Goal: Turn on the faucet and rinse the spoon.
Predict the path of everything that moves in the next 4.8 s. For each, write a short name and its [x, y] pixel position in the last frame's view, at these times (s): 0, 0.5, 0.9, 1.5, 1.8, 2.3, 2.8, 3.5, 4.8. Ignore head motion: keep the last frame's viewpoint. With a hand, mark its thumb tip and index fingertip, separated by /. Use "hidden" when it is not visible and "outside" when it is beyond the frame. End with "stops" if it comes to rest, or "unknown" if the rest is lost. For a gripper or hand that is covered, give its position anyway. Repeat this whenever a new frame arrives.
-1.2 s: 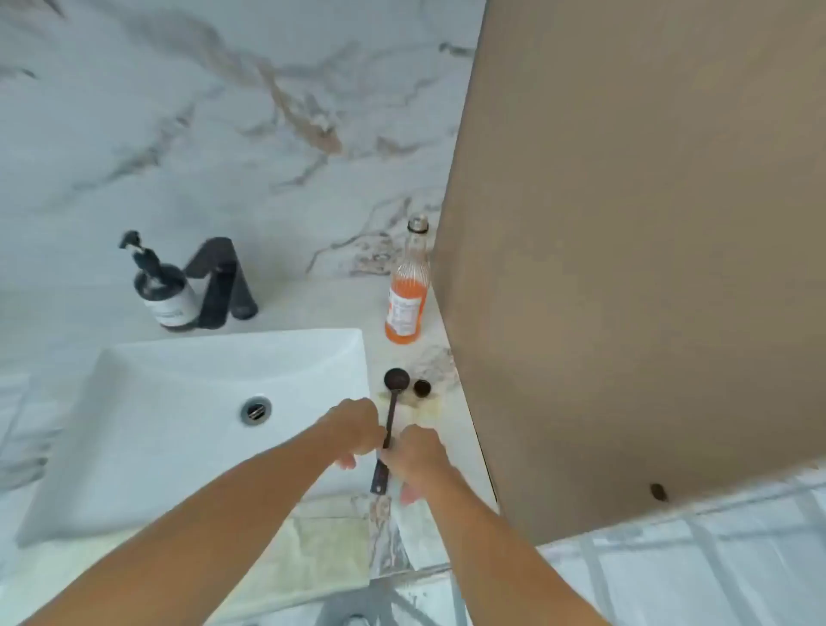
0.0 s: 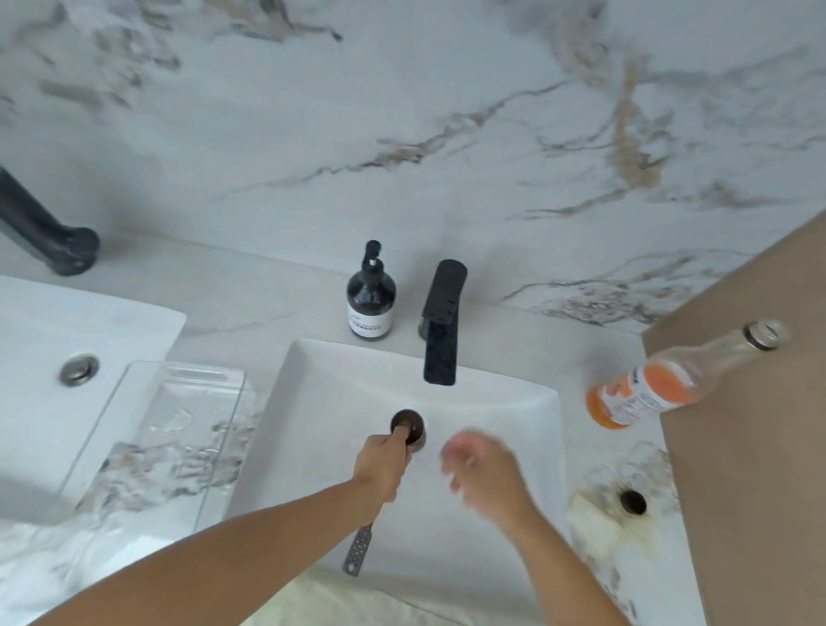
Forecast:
dark brown long-handled spoon: [383, 490] [377, 474] [408, 476] [455, 438] [461, 447] [458, 430] [443, 441] [446, 450] [438, 475]
left hand: [402, 430]/[399, 458] [397, 424]/[394, 445] [426, 420]/[433, 431] [412, 396]/[416, 409] [417, 403]/[427, 416] [428, 391]/[438, 391] [421, 397]/[434, 396] [429, 394]/[438, 393] [437, 427]/[440, 423]
right hand: [450, 461]/[444, 468] [443, 305]/[432, 306] [477, 293]/[454, 290] [464, 442]/[470, 464] [468, 444]/[480, 465] [452, 426]/[468, 456] [438, 439]/[456, 475] [442, 442]/[455, 482] [434, 479]/[423, 492]

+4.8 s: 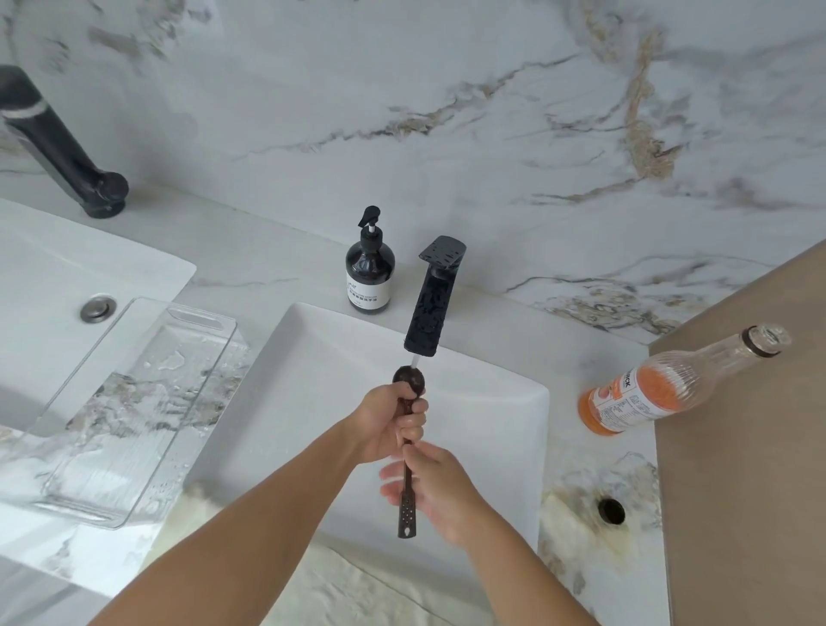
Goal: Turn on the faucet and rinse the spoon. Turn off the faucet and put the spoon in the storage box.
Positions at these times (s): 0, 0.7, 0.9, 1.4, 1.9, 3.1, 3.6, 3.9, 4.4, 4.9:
dark brown long-handled spoon: [408, 448] [371, 437] [380, 429] [383, 428] [398, 414] [373, 402] [373, 398] [378, 386] [99, 374] [120, 428]
left hand: [415, 402]/[418, 398] [399, 391]/[402, 422] [403, 379]/[414, 406] [404, 381]/[411, 397] [402, 373]/[425, 376] [378, 390]/[369, 401] [376, 411]/[386, 434] [363, 444]/[372, 433] [84, 444]/[74, 432] [89, 456]/[107, 458]
right hand: [403, 450]/[391, 462] [406, 386]/[407, 378] [408, 384]/[398, 354] [435, 359]/[428, 351] [463, 307]/[429, 263] [412, 418]/[386, 397] [365, 425]/[366, 396] [379, 370]/[386, 364] [108, 341]/[107, 334] [124, 416]/[127, 405]

